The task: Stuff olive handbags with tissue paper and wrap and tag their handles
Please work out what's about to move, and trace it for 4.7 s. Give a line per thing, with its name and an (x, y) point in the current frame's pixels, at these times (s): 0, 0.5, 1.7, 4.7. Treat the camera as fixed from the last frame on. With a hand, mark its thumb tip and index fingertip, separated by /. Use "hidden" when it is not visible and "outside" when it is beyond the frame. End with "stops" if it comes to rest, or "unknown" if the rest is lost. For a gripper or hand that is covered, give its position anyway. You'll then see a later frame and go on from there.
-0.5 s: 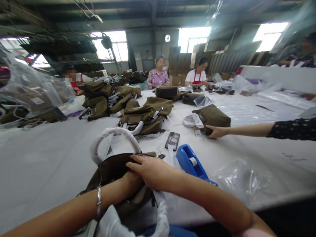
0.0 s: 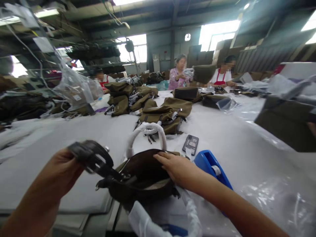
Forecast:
olive handbag with white-wrapped handles: (143, 178) (138, 184) (157, 179) (160, 168)
coiled black strap: (92, 157) (124, 159) (138, 166) (138, 166)
left hand: (97, 148)/(99, 151) (119, 148)/(118, 152) unknown
right hand: (165, 167)/(153, 156) (160, 177)/(150, 167) (147, 178)/(146, 179) (164, 176)/(164, 180)

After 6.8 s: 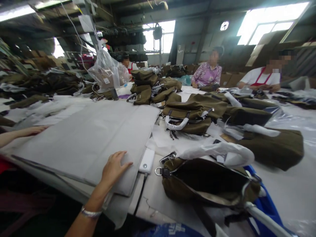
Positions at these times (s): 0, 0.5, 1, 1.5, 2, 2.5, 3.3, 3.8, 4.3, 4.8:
white tissue paper sheet: (94, 137) (99, 139) (101, 140) (105, 139) (113, 140) (115, 139) stops
left hand: (129, 161)/(126, 153) (127, 159)/(126, 155) (125, 156)/(125, 157) (131, 162)/(131, 160) (131, 161)/(131, 161) (132, 159)/(130, 160) (139, 160)/(136, 160) unknown

